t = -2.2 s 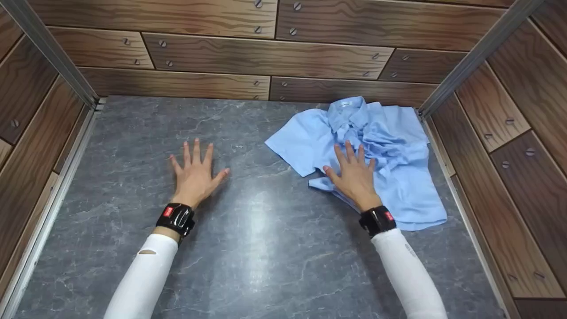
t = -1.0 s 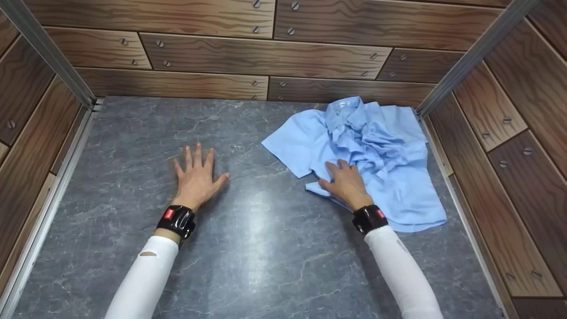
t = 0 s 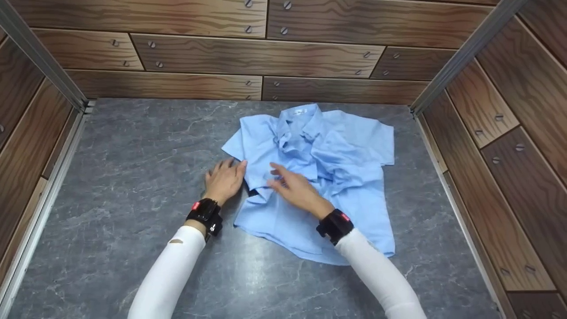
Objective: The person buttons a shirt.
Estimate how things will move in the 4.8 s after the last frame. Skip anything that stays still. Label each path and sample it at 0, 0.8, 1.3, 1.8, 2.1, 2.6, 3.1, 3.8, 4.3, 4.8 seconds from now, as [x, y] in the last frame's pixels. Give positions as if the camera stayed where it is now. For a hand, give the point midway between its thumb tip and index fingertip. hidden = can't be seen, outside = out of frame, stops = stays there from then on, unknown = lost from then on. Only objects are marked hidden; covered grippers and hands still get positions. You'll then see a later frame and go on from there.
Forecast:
light blue short-sleeved shirt: [314, 180] [307, 181] [290, 196] [289, 197] [290, 196] [289, 193] [280, 194] [272, 184] stops
left hand: [254, 166] [244, 157] [211, 161] [209, 160] [207, 161] [243, 165] [240, 167] [234, 159] [213, 182] [221, 177]
right hand: [282, 175] [329, 163] [340, 159] [356, 166] [366, 159] [325, 168] [319, 169] [327, 153] [353, 167] [343, 186]

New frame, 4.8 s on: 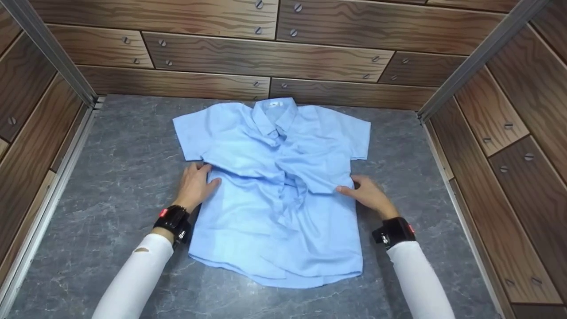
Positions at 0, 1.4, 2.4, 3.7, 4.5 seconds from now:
light blue short-sleeved shirt: [276, 187] [279, 199] [276, 198] stops
left hand: [226, 177] [225, 198] [264, 142] [282, 126] [285, 175]
right hand: [347, 190] [352, 193] [292, 145] [291, 135] [290, 168]

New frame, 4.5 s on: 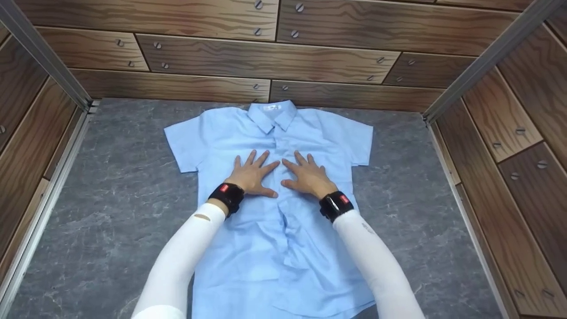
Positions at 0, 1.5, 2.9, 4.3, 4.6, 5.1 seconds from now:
light blue short-sleeved shirt: [276, 202] [278, 199] [278, 200] [283, 176] [280, 179] [279, 183]
left hand: [287, 182] [243, 181] [215, 199] [212, 161] [215, 180] [217, 215]
right hand: [292, 174] [314, 176] [356, 198] [379, 170] [377, 190] [368, 218]

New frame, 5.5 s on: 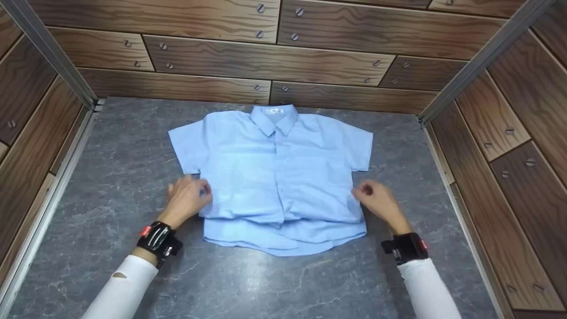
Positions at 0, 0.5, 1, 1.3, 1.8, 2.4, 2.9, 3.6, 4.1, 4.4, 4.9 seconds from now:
light blue short-sleeved shirt: [278, 180] [278, 180] [278, 182] [279, 188] [280, 199] [279, 203] [279, 202] [282, 219] stops
left hand: [222, 200] [264, 178] [267, 192] [268, 200] unknown
right hand: [360, 198] [315, 179] [303, 190] unknown

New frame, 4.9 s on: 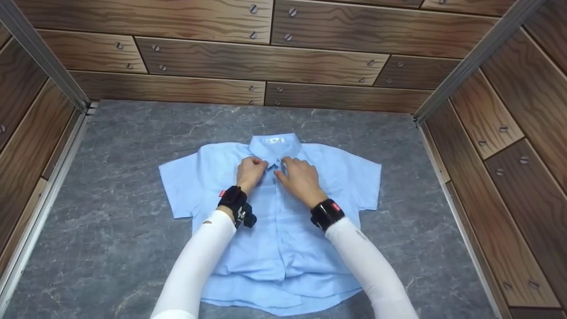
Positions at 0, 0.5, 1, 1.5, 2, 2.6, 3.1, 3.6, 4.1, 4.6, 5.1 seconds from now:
left hand: [275, 169] [268, 165] [277, 163] [282, 166] [279, 168] [278, 167] [278, 168] [279, 169] [285, 171] stops
right hand: [288, 172] [285, 168] [286, 168] [285, 169] [288, 164] [290, 165] [302, 164] [302, 170] [293, 171] stops

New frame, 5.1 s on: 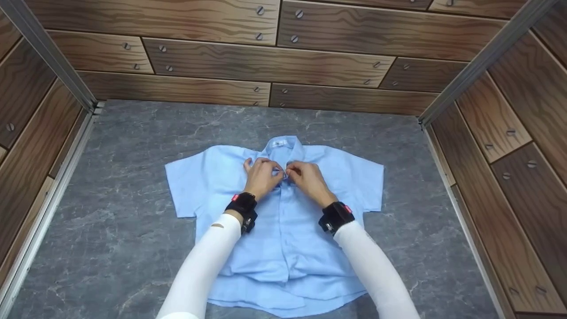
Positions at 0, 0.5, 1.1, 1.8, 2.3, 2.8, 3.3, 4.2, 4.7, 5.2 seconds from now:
right hand: [295, 175] [295, 175] [295, 175] [297, 177] [297, 176] [297, 177] [297, 177] [298, 176] [298, 176] [298, 161]

